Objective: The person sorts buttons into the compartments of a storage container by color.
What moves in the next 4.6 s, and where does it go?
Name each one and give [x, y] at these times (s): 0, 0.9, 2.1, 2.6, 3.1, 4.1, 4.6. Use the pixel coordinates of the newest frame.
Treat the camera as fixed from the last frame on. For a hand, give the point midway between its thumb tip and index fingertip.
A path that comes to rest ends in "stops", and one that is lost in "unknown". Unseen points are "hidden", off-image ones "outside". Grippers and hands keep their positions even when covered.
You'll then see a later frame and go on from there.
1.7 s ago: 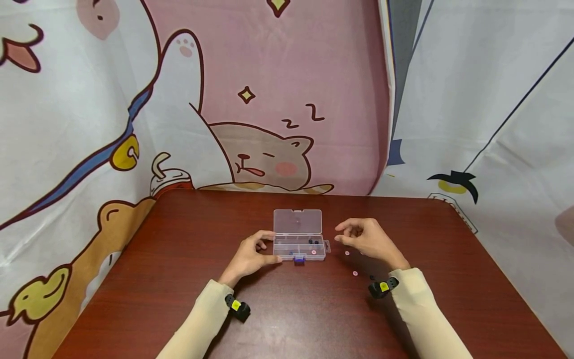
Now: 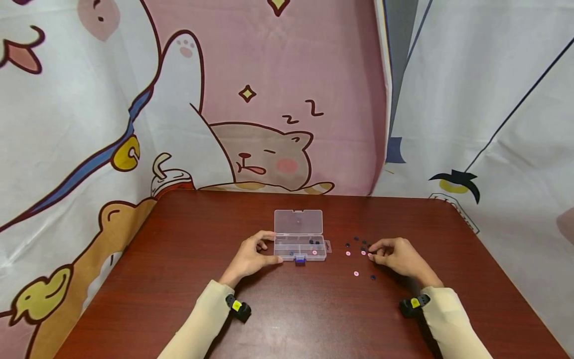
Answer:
pink button: [370, 256] [370, 256] [370, 255] [370, 254] [367, 251] [353, 243] [342, 240]
right hand: [378, 256] [378, 257] [379, 256] [378, 255] [376, 253] [361, 246] [349, 243]

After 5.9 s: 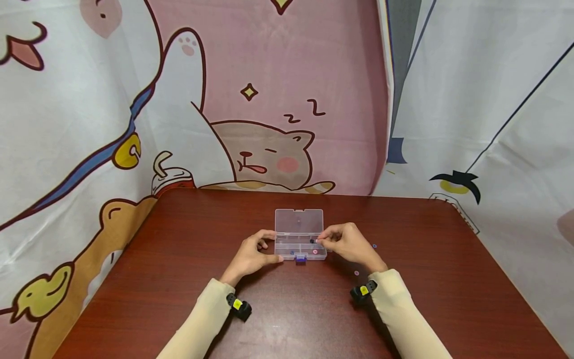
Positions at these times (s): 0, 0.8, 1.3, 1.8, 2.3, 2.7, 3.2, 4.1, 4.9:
pink button: [318, 240] [309, 251] stops
right hand: [326, 243] [320, 245] [324, 244] [333, 243] [347, 247] [358, 253] [371, 264] [384, 277] [382, 275]

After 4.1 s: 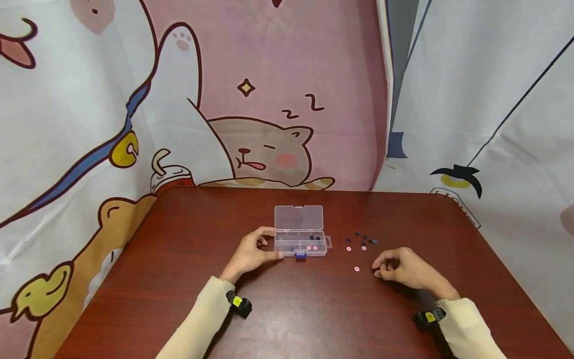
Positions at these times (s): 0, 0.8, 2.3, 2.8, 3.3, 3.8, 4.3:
black button: [374, 272] [373, 271] [364, 252] [352, 244] [342, 240] [332, 237] [323, 233]
right hand: [385, 273] [382, 271] [373, 256] [362, 248] [352, 243] [342, 240] [331, 236]

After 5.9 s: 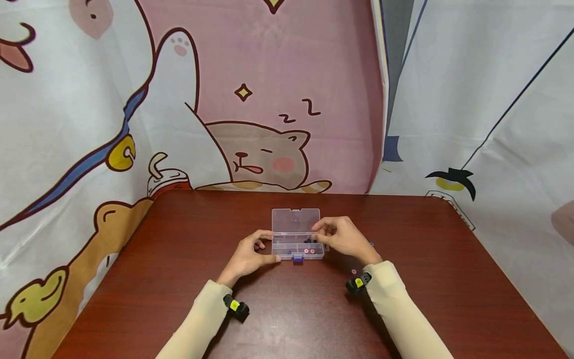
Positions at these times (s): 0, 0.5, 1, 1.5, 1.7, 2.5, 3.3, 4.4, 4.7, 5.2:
pink button: [353, 271] [353, 271] [353, 271] [353, 271] [353, 271] [353, 271] [353, 270] [352, 268] [350, 265] [343, 255]
right hand: [320, 236] [331, 239] [343, 248] [351, 257] [354, 261] [361, 273] [365, 272] [361, 270] [360, 267] [351, 257]

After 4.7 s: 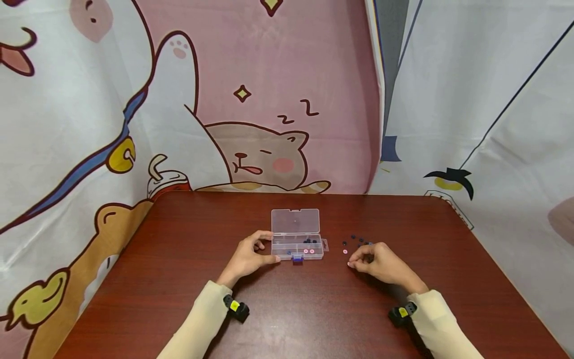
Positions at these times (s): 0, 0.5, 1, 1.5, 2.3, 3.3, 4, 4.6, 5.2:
pink button: [349, 264] [342, 254] [333, 247] [324, 243] [316, 251] stops
right hand: [359, 266] [350, 257] [341, 250] [330, 247] [328, 245] [348, 242] [354, 252] stops

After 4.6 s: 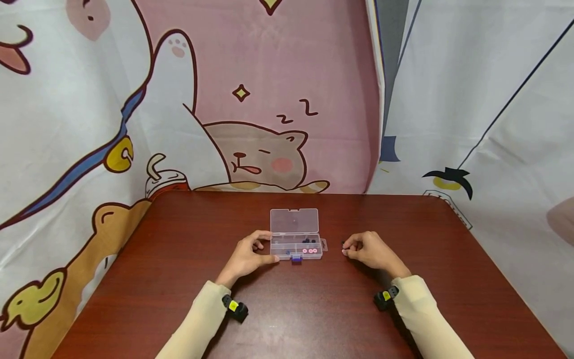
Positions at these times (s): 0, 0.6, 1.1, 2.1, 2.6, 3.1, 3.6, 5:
pink button: [343, 251] [344, 251] [344, 251] [340, 249] [334, 245] [323, 243] [320, 242] [314, 250]
right hand: [352, 253] [352, 253] [352, 254] [349, 251] [342, 247] [332, 246] [328, 247] [358, 238]

